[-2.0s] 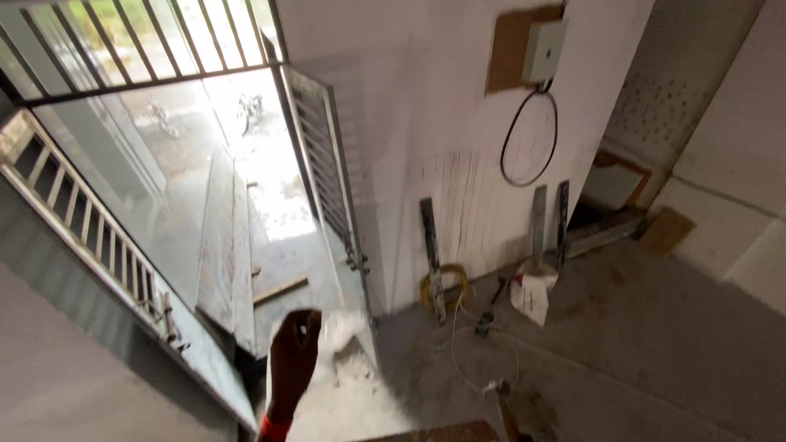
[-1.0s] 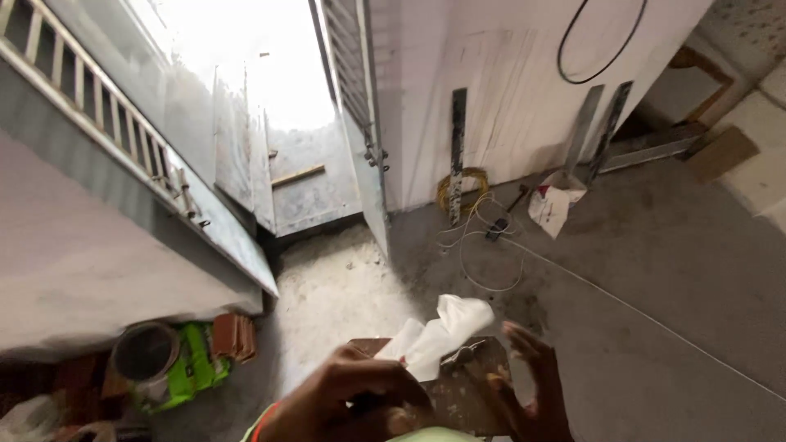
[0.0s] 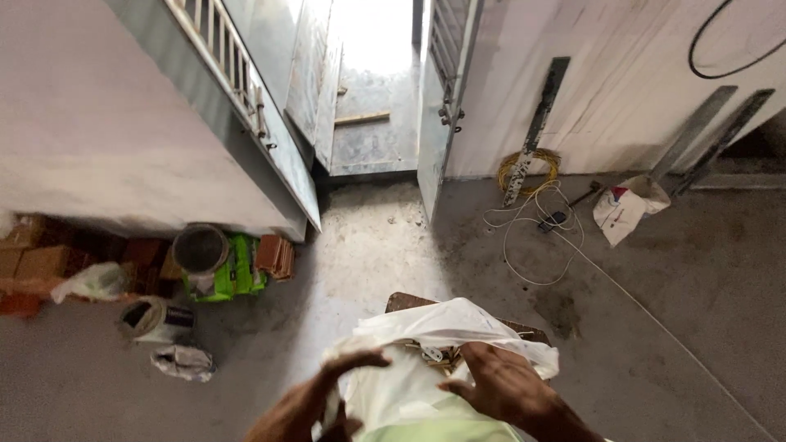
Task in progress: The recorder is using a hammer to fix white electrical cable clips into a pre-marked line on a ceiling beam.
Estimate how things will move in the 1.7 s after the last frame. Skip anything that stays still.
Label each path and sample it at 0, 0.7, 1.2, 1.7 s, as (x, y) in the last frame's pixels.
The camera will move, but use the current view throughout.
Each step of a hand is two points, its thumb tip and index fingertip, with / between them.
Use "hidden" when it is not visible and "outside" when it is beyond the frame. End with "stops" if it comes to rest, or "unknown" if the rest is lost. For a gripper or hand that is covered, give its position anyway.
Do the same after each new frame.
white plastic bag of hardware: (427, 354) (431, 338) (426, 330) (421, 333)
left hand: (360, 409)/(368, 345) (423, 380)/(429, 372) (407, 364)/(415, 355) (397, 351)/(390, 355)
right hand: (446, 387)/(460, 363) (470, 406)/(458, 385) (451, 394)/(446, 378) (425, 365)/(430, 370)

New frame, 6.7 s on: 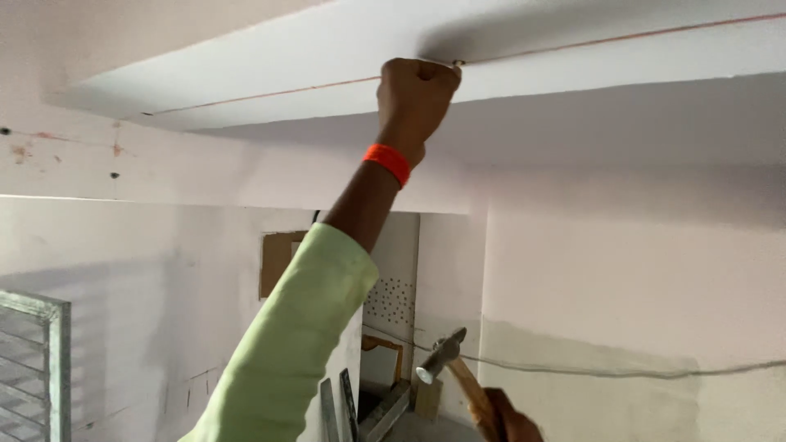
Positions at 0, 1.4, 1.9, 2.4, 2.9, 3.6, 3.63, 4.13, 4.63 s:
wooden-handled hammer: hidden (525, 137) (540, 137) (539, 179) (529, 166) (523, 173) (522, 153) (516, 157) (508, 150)
left hand: (458, 74)/(453, 91) (450, 62)/(446, 79) (451, 61)/(448, 82) (429, 77)/(420, 103) (341, 97)/(338, 106) (317, 105)/(309, 111) (316, 106)/(309, 112) (282, 108)/(276, 120) (263, 112)/(257, 124)

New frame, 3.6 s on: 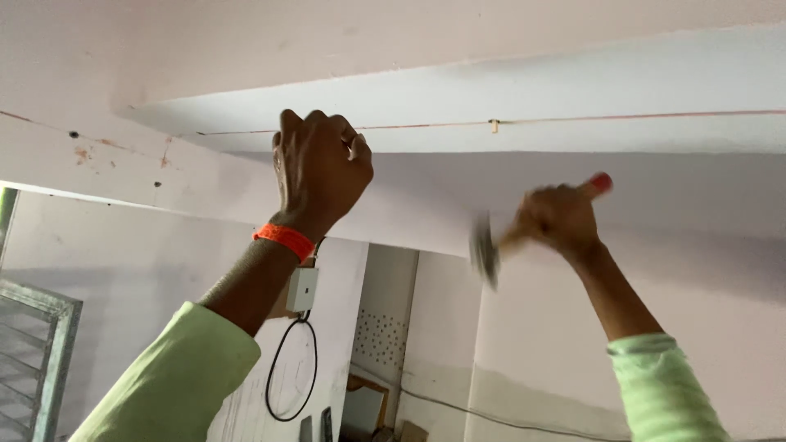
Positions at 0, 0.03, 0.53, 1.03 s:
wooden-handled hammer: (534, 223) (534, 206) (528, 208) (520, 202)
left hand: (357, 147)/(349, 152) (357, 148)/(349, 153) (327, 147)/(320, 157) (309, 150)/(302, 159)
right hand: (517, 202)/(529, 209) (516, 200)/(529, 208) (515, 188)/(527, 202) (510, 187)/(523, 197)

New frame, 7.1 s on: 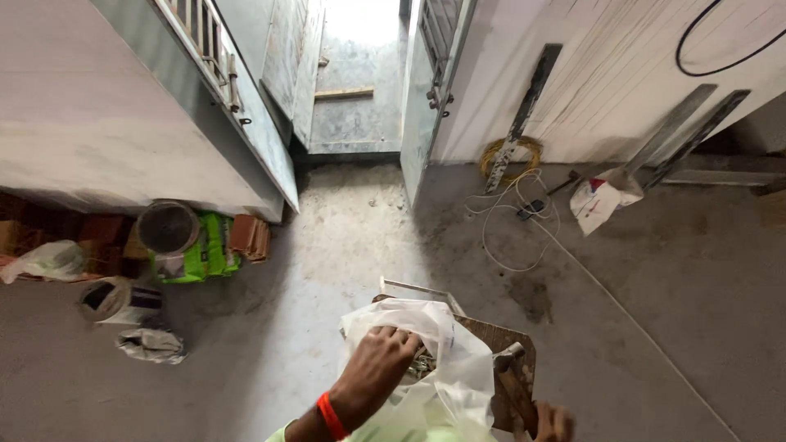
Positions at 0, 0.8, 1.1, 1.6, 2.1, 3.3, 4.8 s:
white plastic bag of hardware: (430, 359) (412, 344) (409, 345) (412, 341) (412, 331) (409, 333) (402, 345)
left hand: (401, 365)/(407, 355) (388, 373)/(396, 352) (383, 367)/(390, 353) (386, 344)/(388, 314) (382, 329)/(388, 313) (376, 333)/(390, 313) (422, 363)/(426, 356)
right hand: (521, 414)/(542, 410) (429, 375)/(430, 352) (420, 365)/(418, 349) (437, 354)/(430, 334) (415, 350)/(411, 338) (409, 346)/(401, 330) (438, 384)/(448, 374)

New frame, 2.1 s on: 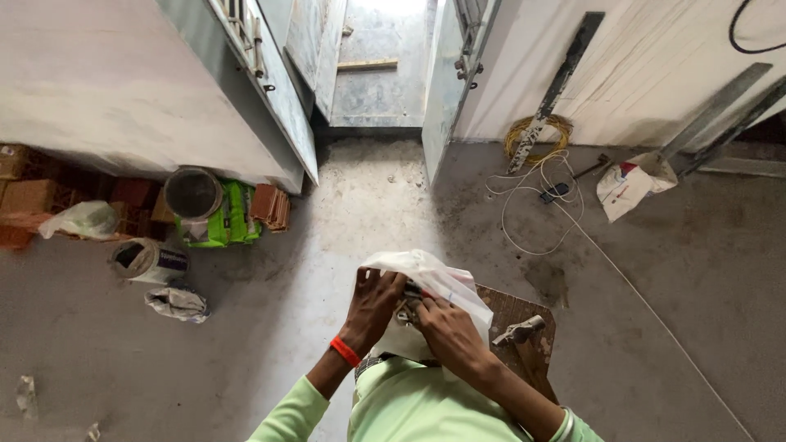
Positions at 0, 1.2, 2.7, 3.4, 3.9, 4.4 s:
white plastic bag of hardware: (424, 301) (421, 303) (414, 311) stops
left hand: (394, 298)/(401, 283) (389, 302)/(402, 283) (434, 329)/(438, 324) (439, 339)/(446, 331) (418, 316)/(420, 312) (401, 315)/(407, 309)
right hand: (426, 319)/(423, 309) (420, 316)/(414, 301) (448, 351)/(459, 342) (451, 352)/(460, 343) (459, 348)/(470, 338) (461, 347)/(460, 332)

